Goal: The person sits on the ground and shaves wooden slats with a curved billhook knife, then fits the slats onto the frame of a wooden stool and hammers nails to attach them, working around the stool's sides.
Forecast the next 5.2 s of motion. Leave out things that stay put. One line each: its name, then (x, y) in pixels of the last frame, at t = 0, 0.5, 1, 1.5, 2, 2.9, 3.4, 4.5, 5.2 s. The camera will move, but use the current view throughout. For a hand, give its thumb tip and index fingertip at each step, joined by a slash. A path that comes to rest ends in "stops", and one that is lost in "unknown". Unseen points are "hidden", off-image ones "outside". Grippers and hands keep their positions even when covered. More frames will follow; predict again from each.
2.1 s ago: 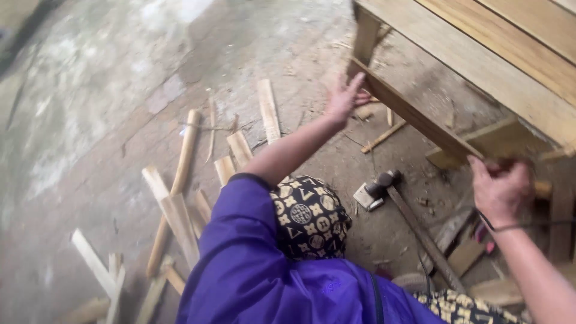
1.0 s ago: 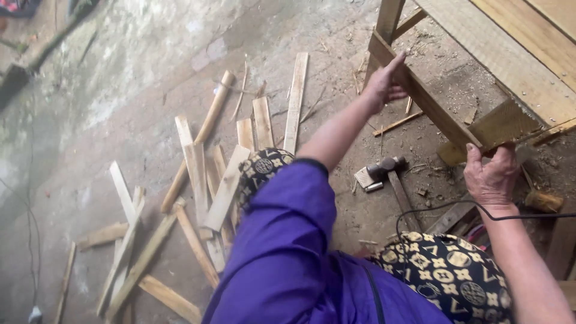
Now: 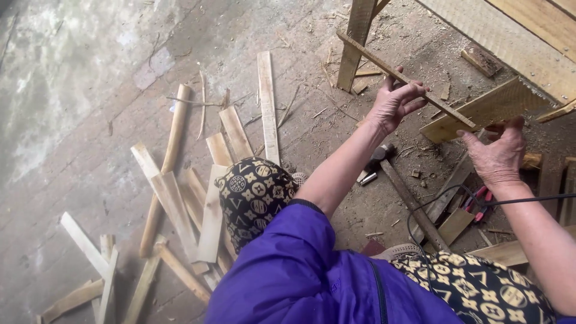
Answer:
hammer with wooden handle: (405, 195) (405, 195) (405, 195) (405, 195) (405, 195) (405, 195) (405, 194) (477, 195) (481, 162)
left hand: (416, 86)/(402, 65) (427, 88)/(414, 73) (444, 111)/(450, 83) (446, 108)/(467, 112) (456, 118)/(465, 116) (453, 117)/(460, 112) (455, 114)/(458, 109) (455, 116)/(458, 111) (456, 116)/(459, 113)
right hand: (461, 131)/(494, 121) (465, 121)/(486, 123) (466, 121)/(485, 122) (472, 125)/(494, 121) (467, 119)/(486, 119) (464, 135)/(489, 135) (403, 206)/(410, 188) (482, 215)/(491, 206) (497, 181)/(511, 173)

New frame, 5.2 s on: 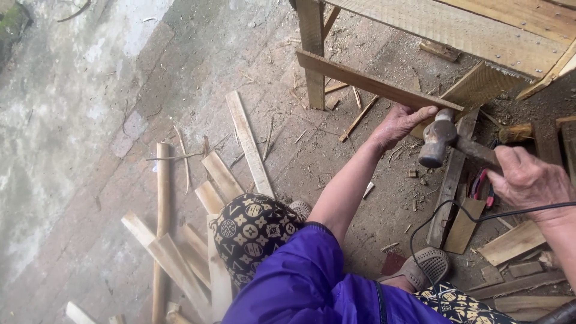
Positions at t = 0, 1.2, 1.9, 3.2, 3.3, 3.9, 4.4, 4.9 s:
brown wooden slat: (379, 86) (376, 83) (377, 83) (385, 90) (386, 87) (387, 74) (402, 71) (388, 73)
hammer with wooden handle: (472, 150) (460, 164) (470, 150) (461, 155) (455, 151) (400, 97) (406, 86) (425, 77)
left hand: (433, 112)/(436, 108) (429, 109)/(433, 106) (430, 108)/(434, 103) (433, 116)/(440, 112) (435, 118)/(442, 114) (455, 116)/(461, 107) (471, 113)/(479, 92) (344, 79)/(361, 66)
right hand: (495, 164)/(506, 153) (481, 173)/(488, 163) (491, 166)/(497, 153) (481, 168)/(483, 153) (477, 161)/(476, 143) (434, 108)/(432, 83) (439, 97)/(440, 104) (453, 88)/(456, 95)

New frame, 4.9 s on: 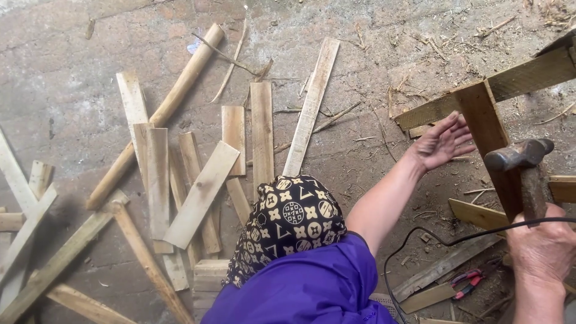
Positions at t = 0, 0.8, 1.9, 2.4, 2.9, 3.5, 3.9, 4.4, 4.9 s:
brown wooden slat: (495, 148) (502, 143) (521, 129) (524, 129) (526, 133) (520, 149) (524, 137) (519, 140) (509, 130)
hammer with wooden handle: (533, 187) (531, 181) (496, 131) (498, 131) (499, 137) (505, 132) (497, 141) (492, 140) (463, 130)
left hand: (454, 117)/(474, 117) (475, 99)/(489, 92) (487, 102)/(491, 100) (487, 103)/(493, 100) (483, 101)/(496, 100) (488, 104)/(500, 101) (486, 105)/(498, 102) (475, 109)/(487, 103) (483, 112)/(492, 98)
right hand: (536, 211)/(530, 216) (521, 199)/(541, 190) (502, 149)/(513, 139) (506, 149)/(516, 142) (509, 150)/(515, 141) (515, 148)/(518, 148) (504, 153)/(512, 148) (496, 159)/(506, 139) (480, 156)/(483, 121)

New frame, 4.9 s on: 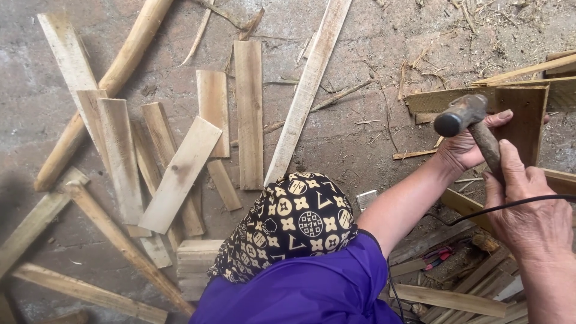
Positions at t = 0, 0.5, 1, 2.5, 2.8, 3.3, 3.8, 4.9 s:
brown wooden slat: (525, 146) (525, 146) (523, 146) (506, 156) (507, 170) (501, 175) (486, 156) (488, 155)
hammer with wooden handle: (484, 144) (488, 142) (490, 147) (497, 201) (464, 259) (428, 280) (411, 263) (398, 256)
left hand: (502, 120)/(517, 105) (499, 118)/(511, 107) (501, 118)/(493, 108) (493, 114)/(513, 103) (497, 113)/(514, 101) (492, 110)/(515, 107) (475, 168)/(482, 150) (501, 203)/(478, 181)
right hand: (495, 177)/(510, 140) (500, 173)/(515, 138) (506, 175)/(518, 144) (502, 226)/(522, 200) (464, 285)/(483, 264) (427, 304)/(435, 291) (408, 279)/(414, 271) (396, 273)/(403, 264)

